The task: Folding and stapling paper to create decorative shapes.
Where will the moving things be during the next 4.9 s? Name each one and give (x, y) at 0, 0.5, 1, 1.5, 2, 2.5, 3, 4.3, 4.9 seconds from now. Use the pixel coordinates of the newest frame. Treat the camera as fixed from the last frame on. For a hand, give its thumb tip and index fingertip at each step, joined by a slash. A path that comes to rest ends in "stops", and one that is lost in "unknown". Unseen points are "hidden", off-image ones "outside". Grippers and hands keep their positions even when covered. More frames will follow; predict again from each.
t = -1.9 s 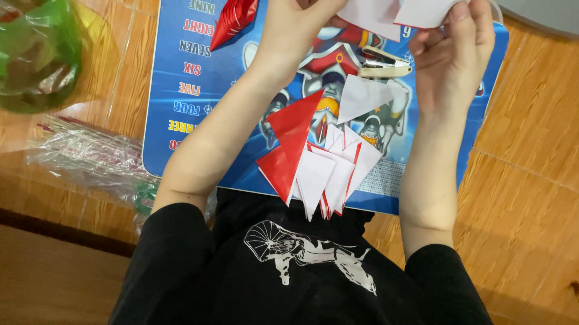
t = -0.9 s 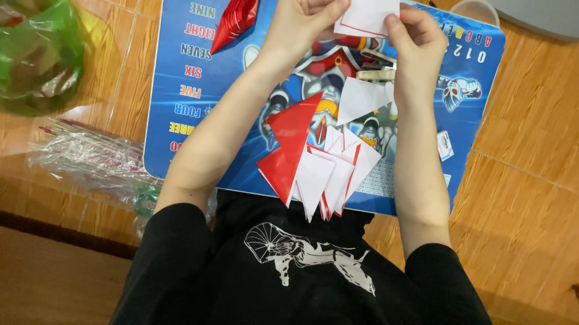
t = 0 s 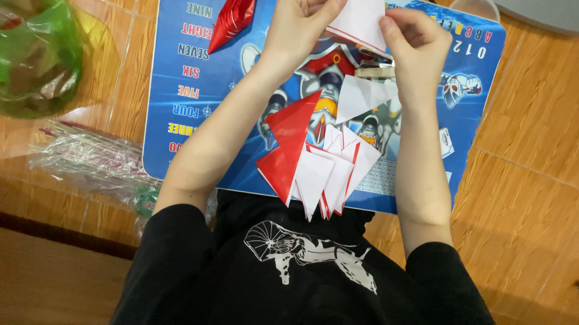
white folded paper triangle: (360, 22) (376, 34) (380, 31) (380, 27) (394, 29) (406, 56) (414, 84) (402, 96) (411, 90)
white folded paper triangle: (346, 35) (336, 63) (345, 55) (337, 55) (327, 22) (341, 56) (324, 64) (312, 58) (309, 54)
white folded paper triangle: (360, 96) (360, 96) (360, 96) (360, 96) (360, 96) (360, 96) (360, 96) (360, 96) (345, 88)
left hand: (339, 0)/(348, 0) (359, 30)/(364, 5) (350, 30)/(369, 25) (363, 23)/(365, 15) outside/(317, 5) (332, 58)/(335, 37) (313, 65)/(315, 37) (330, 105)/(329, 100) (301, 78)/(311, 58)
right hand: (387, 21)/(387, 12) (408, 18)/(420, 10) (411, 23)/(419, 18) (397, 20)/outside (418, 17)/(424, 4) (420, 60)/(431, 53) (416, 88)/(429, 55) (414, 108)/(412, 96) (330, 123)/(334, 100)

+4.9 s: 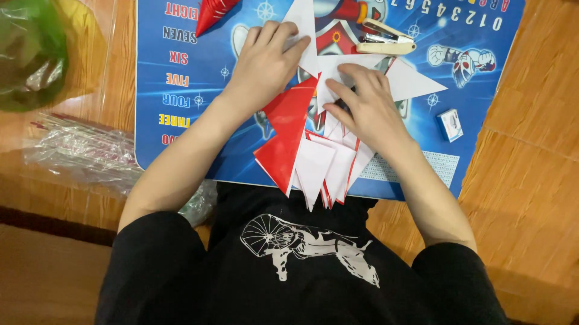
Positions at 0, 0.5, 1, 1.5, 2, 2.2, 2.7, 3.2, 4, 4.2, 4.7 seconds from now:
white folded paper triangle: (303, 34) (311, 36) (321, 49) (322, 13) (322, 13) (322, 13) (322, 13) (334, 23) (353, 38) (346, 58) (349, 51)
white folded paper triangle: (342, 72) (349, 78) (368, 85) (347, 112) stops
red folded paper triangle: (289, 110) (289, 110) (289, 110) (288, 97) (302, 59) (337, 57) (350, 45) (320, 38) (302, 34) (263, 49) (311, 64)
left hand: (295, 61)/(305, 38) (297, 66)/(310, 46) (299, 72)/(313, 55) (300, 112)/(296, 82) (326, 68)/(316, 29) (356, 61)/(354, 45) (359, 45)/(348, 17) (323, 43)/outside (290, 10)/(299, 6) (284, 9)/(293, 25) (320, 27)/(329, 26)
right hand: (328, 110)/(331, 84) (345, 107)/(344, 96) (371, 104)/(376, 88) (332, 96)/(332, 78) (351, 58)/(343, 52) (381, 52)/(367, 50) (354, 54)/(360, 48) (330, 55)/(342, 14) (366, 27)/(365, 38) (359, 40)/(356, 42) (353, 42)/(351, 41)

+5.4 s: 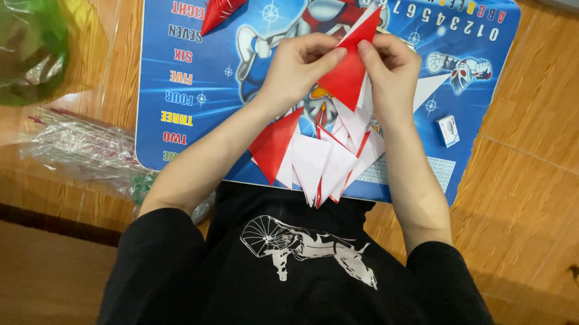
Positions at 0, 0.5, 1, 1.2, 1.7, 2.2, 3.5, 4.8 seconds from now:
red folded paper triangle: (349, 68) (355, 76) (356, 76) (356, 76) (356, 76) (354, 76) (329, 91) (346, 89)
left hand: (341, 53)/(345, 42) (345, 65)/(348, 59) (345, 65)/(351, 60) (346, 65)/(351, 60) (345, 67)/(349, 63) (345, 66)/(348, 62) (339, 56)/(352, 77) (346, 86)/(359, 94)
right hand: (361, 46)/(360, 45) (370, 43)/(367, 39) (370, 42)/(369, 37) (369, 42)/(367, 36) (369, 44)/(368, 37) (370, 45)/(368, 41) (368, 74)/(372, 66) (394, 75)/(384, 62)

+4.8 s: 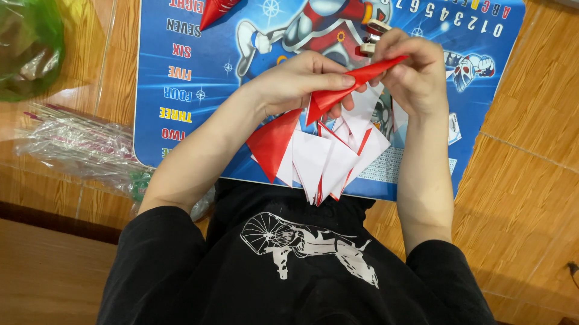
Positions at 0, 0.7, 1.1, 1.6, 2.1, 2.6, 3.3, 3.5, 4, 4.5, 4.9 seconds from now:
red folded paper triangle: (348, 83) (349, 98) (355, 81) (361, 39) (356, 61) (353, 65) (375, 50) (374, 50) (372, 52) (348, 68) (349, 70)
left hand: (349, 81)/(362, 89) (353, 96)/(347, 114) (356, 68)/(370, 56) (349, 55)/(354, 38) (349, 56)/(354, 44) (349, 61)/(354, 50) (350, 70)/(364, 51) (345, 68)/(361, 50) (347, 66)/(359, 51) (341, 64)/(348, 51) (341, 67)/(349, 56)
right hand: (398, 69)/(388, 55) (386, 93)/(388, 84) (393, 67)/(394, 61) (375, 35)/(373, 35) (393, 38)/(390, 38) (397, 38)/(397, 41) (409, 33)/(407, 32) (409, 37)/(405, 37) (383, 51)/(385, 48) (390, 46)/(390, 52) (404, 34)/(406, 41)

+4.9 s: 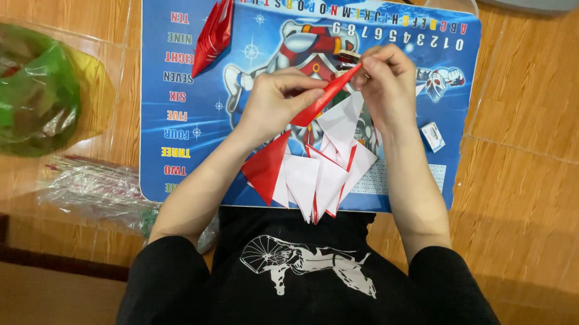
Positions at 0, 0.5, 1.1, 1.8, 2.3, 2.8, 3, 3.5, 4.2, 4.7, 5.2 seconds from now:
red folded paper triangle: (326, 95) (331, 87) (341, 81) (324, 71) (298, 48) (327, 62) (328, 66) (316, 67) (315, 41) (319, 50) (328, 43)
left hand: (318, 93)/(323, 83) (321, 88)/(324, 75) (322, 90)/(327, 75) (343, 26)/(340, 30) outside/(269, 11) (271, 9)/(285, 13) (318, 47)/(338, 33) (305, 48)/(320, 39) (283, 35)/(290, 29) (320, 62)/(319, 28) (319, 44)/(312, 37)
right hand: (368, 60)/(371, 65) (347, 75)/(346, 77) (358, 70)/(361, 74) (337, 86)/(341, 86) (328, 91)/(326, 87) (338, 72)/(336, 75) (345, 73)/(332, 71) (336, 76)/(330, 81) (331, 66)/(334, 59) (331, 68)/(336, 61) (333, 51)/(354, 21)

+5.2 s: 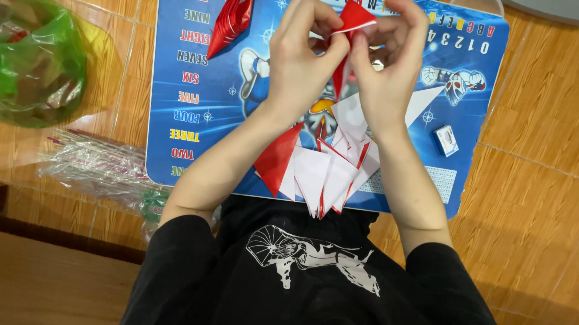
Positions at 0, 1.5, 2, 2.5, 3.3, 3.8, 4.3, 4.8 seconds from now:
red folded paper triangle: (351, 32) (353, 27) (347, 27) (364, 36) (369, 49) (382, 63) (390, 32) (412, 37)
left hand: (342, 32)/(336, 23) (355, 39)/(341, 13) (341, 29)/(338, 9) (353, 41)/(343, 18) (351, 39)/(360, 39) (358, 57)/(364, 50) (355, 53)/(354, 40) (358, 61)/(361, 39)
right hand: (355, 40)/(381, 10) (365, 35)/(373, 32) (364, 37)/(372, 31) (372, 40)/(382, 34) (365, 56)/(375, 52) (375, 58)/(389, 49) (391, 47)/(383, 46) (382, 51)/(378, 54)

